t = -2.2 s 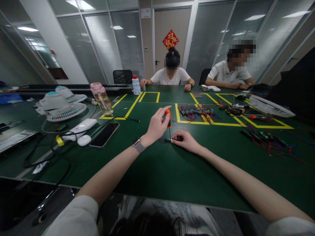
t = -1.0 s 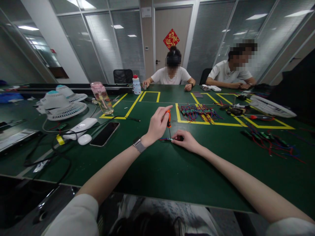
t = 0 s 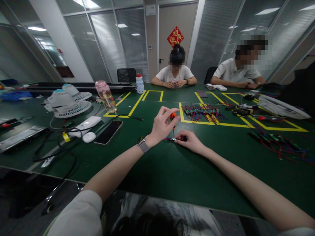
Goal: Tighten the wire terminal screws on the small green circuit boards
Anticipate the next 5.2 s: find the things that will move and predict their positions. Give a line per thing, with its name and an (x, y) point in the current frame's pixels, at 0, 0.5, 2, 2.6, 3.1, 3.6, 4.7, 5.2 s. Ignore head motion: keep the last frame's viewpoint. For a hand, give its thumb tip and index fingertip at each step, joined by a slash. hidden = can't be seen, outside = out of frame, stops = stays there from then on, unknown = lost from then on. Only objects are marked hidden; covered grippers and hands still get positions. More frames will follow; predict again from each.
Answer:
left hand: (178, 116)/(179, 111) (175, 114)/(179, 108) (172, 113)/(175, 109) (174, 114)/(177, 109) (179, 117)/(183, 111) (177, 116)/(178, 110) stops

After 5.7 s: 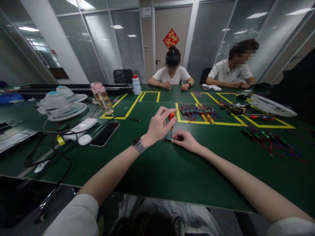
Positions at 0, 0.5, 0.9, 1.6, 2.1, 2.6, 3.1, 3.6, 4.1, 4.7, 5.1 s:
left hand: (175, 118)/(176, 112) (170, 116)/(168, 116) (175, 115)/(173, 116) (174, 115)/(178, 113) (176, 114)/(174, 114) (178, 111)/(168, 117) (179, 114)/(176, 116) (177, 114)/(180, 118) (178, 111)/(175, 112) (175, 112)/(174, 109) (175, 112)/(170, 116)

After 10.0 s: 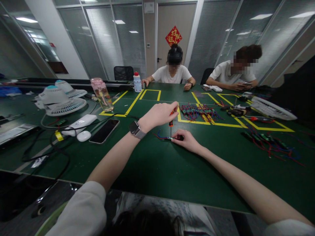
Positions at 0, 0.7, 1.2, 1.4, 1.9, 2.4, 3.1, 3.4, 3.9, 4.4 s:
left hand: (177, 113)/(174, 111) (180, 114)/(171, 115) (177, 114)/(170, 114) (173, 114)/(171, 113) (175, 112)/(170, 116) (172, 112)/(167, 115) (177, 113)/(173, 112) (175, 115)/(171, 114) stops

